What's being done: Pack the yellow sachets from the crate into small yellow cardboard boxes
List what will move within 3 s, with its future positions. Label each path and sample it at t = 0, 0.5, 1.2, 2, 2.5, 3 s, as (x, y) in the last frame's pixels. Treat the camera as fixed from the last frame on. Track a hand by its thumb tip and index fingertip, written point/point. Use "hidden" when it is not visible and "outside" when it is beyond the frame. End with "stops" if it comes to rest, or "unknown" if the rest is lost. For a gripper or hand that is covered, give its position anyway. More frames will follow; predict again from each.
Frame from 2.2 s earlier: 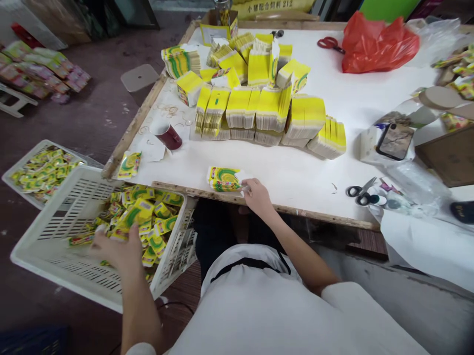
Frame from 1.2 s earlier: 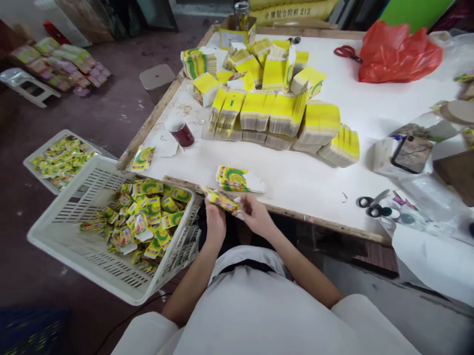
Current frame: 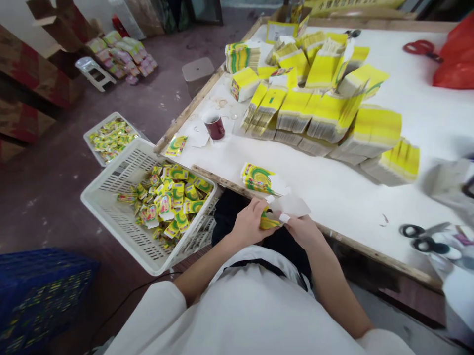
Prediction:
yellow cardboard box: (273, 216) (269, 207) (271, 205) (270, 218) (265, 206) (264, 211)
left hand: (277, 226)/(269, 201) (273, 219)/(263, 198) (264, 207)/(267, 196) (261, 225)/(266, 207) (269, 225)/(271, 198) (265, 227)/(264, 208)
right hand: (274, 210)/(273, 200) (284, 214)/(275, 205) (278, 211)/(278, 210) (264, 204)/(261, 194) (266, 215)/(262, 199) (275, 214)/(266, 206)

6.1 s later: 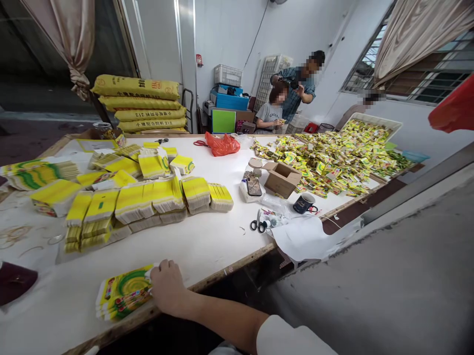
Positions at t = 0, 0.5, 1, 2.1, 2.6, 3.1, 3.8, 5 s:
yellow cardboard box: (127, 293) (124, 293) (91, 343) (128, 329) (153, 313) (157, 307) (156, 303) (152, 310)
right hand: (150, 288)/(156, 276) (148, 293)/(151, 276) (143, 318)/(135, 309) (165, 296)/(160, 310) (164, 284)/(155, 286) (155, 302)/(157, 301) (159, 298)/(167, 296) (156, 310)/(155, 298)

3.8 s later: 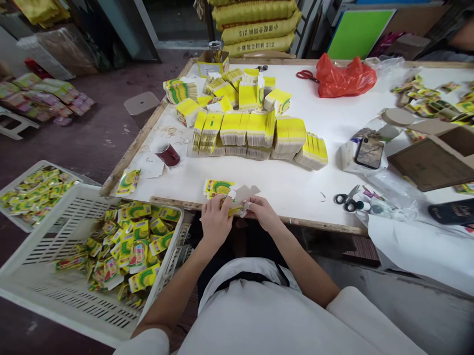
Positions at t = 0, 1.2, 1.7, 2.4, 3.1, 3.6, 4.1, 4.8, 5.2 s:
yellow cardboard box: (219, 188) (219, 188) (219, 188) (219, 188) (219, 188) (219, 188) (219, 188) (219, 191) (204, 205)
left hand: (229, 209)/(230, 198) (234, 212)/(228, 199) (237, 216)/(230, 194) (234, 219)/(228, 199) (226, 207)/(213, 198) (224, 205)/(212, 196) (224, 207)/(217, 200) (165, 224)/(154, 224) (185, 204)/(208, 194)
right hand: (241, 203)/(244, 205) (238, 209)/(237, 202) (240, 214)/(233, 195) (247, 214)/(237, 207) (247, 210)/(240, 202) (245, 214)/(240, 209) (239, 212)/(240, 189) (230, 199)/(230, 194) (217, 223)/(223, 213)

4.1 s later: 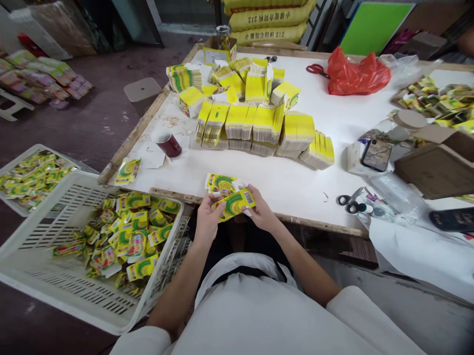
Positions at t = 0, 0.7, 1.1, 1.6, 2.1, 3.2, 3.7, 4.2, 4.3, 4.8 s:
yellow cardboard box: (223, 183) (221, 186) (207, 199) (220, 199) (226, 203) (232, 197) (238, 207) (236, 203) (231, 206) (231, 205)
left hand: (227, 203)/(219, 195) (165, 217)/(154, 216) (188, 198)/(211, 189) (213, 193)/(212, 189) (221, 204)/(204, 180) (236, 206)/(219, 185) (244, 216)/(229, 196) (240, 210)/(230, 194) (236, 213)/(224, 196) (235, 214)/(225, 196)
right hand: (241, 208)/(244, 185) (232, 194)/(232, 189) (218, 218)/(225, 208) (225, 208)/(235, 201) (242, 202)/(236, 203) (243, 202)/(242, 202) (236, 201)/(235, 195) (245, 204)/(238, 186) (241, 209)/(233, 198) (243, 211)/(237, 205)

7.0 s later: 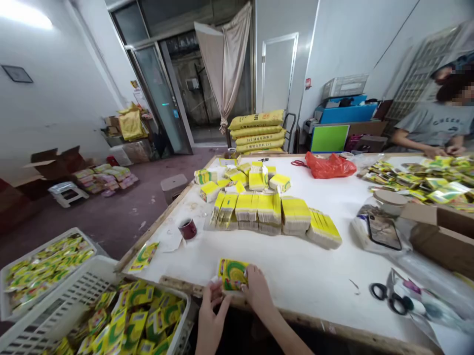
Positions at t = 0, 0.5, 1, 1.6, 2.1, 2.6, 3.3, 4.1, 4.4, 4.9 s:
yellow cardboard box: (234, 275) (228, 289) (232, 292) (226, 296) (246, 293) (246, 301) (256, 308) (259, 292) (261, 305) (257, 297)
left hand: (228, 296)/(217, 283) (211, 283)/(227, 271) (221, 288)/(225, 284) (216, 284)/(229, 284) (233, 286)/(234, 280) (252, 323)/(241, 285) (252, 312)/(249, 292) (249, 308)/(254, 291) (255, 311)/(254, 292) (255, 309)/(249, 289)
right hand: (248, 285)/(244, 275) (247, 306)/(246, 299) (247, 309)/(249, 310) (236, 327)/(240, 307) (258, 289)/(257, 291) (261, 301)/(257, 288) (258, 292)/(258, 296) (262, 299)/(267, 303) (269, 301)/(271, 301) (270, 302)/(270, 298)

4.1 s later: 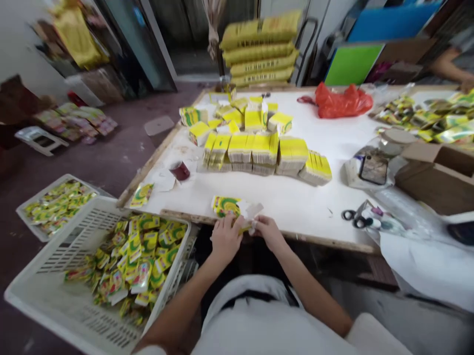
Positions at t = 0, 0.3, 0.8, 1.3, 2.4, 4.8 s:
yellow cardboard box: (247, 219) (248, 228) (244, 224) (245, 224) (246, 222) hidden
left hand: (238, 230)/(242, 219) (242, 232)/(242, 219) (243, 230)/(238, 217) (244, 229)/(239, 217) (241, 233)/(237, 215) (193, 234)/(184, 229)
right hand: (249, 224)/(253, 226) (254, 225)/(257, 225) (256, 225)/(256, 223) (254, 226)/(255, 228) (254, 224)/(247, 209) (239, 214)/(238, 209)

